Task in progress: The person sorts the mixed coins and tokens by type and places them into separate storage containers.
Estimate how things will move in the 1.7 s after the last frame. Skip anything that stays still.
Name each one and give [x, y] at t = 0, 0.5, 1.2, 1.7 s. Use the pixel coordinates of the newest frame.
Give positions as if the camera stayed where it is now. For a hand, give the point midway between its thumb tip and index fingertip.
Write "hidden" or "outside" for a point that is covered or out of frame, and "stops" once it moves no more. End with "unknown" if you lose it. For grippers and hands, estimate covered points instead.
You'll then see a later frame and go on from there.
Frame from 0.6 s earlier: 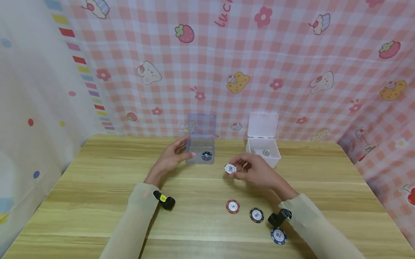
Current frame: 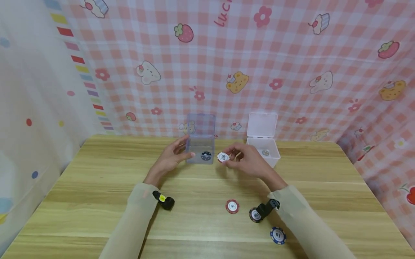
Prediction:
white poker chip: [223, 157] [220, 149] [214, 144] hidden
right hand: [222, 158] [219, 150] [213, 145] unknown

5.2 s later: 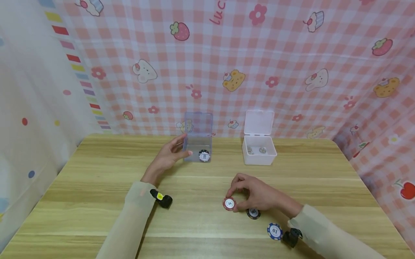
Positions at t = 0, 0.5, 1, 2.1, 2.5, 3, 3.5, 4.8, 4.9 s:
red poker chip: [230, 204] [229, 204] [230, 205] [226, 176] [225, 166] [222, 154] [217, 146] [208, 138] [207, 139]
right hand: [228, 200] [227, 200] [227, 202] [224, 175] [224, 166] [221, 154] [216, 148] [207, 139] [206, 139]

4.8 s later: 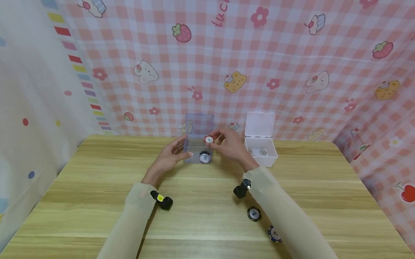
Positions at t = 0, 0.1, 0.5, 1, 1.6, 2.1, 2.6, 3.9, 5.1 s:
red poker chip: [209, 140] [208, 140] [204, 151] stops
right hand: [208, 141] [207, 141] [206, 141] [213, 141] [221, 151] [225, 162] [235, 177] [251, 211] [249, 204]

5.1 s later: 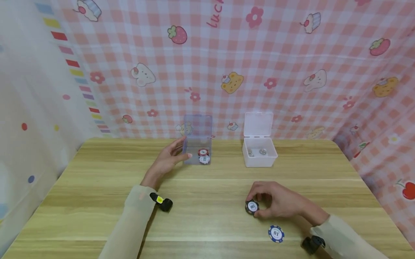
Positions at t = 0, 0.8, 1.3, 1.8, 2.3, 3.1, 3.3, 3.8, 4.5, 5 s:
black poker chip: [252, 206] [243, 186] [236, 172] [230, 161] [222, 154] [214, 148] [211, 146] [203, 143] [196, 158] [196, 158]
right hand: [248, 204] [239, 184] [234, 171] [227, 161] [220, 154] [212, 149] [209, 147] [202, 144] [201, 145] [209, 144]

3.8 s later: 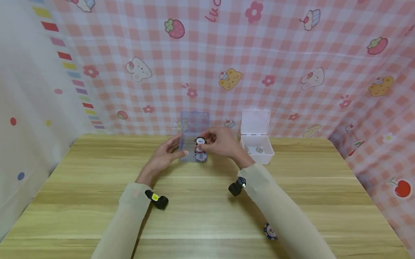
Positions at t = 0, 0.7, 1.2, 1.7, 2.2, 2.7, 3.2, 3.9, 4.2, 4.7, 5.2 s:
black poker chip: [200, 141] [192, 156] stops
right hand: [199, 142] [198, 142] [206, 142] [219, 146] [233, 157] [244, 172] [254, 189] [264, 219] [266, 223] stops

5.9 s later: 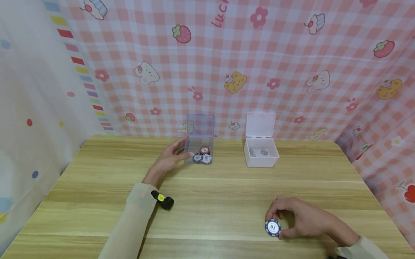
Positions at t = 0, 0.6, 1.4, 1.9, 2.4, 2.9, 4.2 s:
blue poker chip: [273, 227] [268, 218] [252, 192] [241, 180] [231, 168] [222, 156] hidden
right hand: [269, 224] [265, 215] [250, 192] [239, 180] [230, 168] [221, 157] unknown

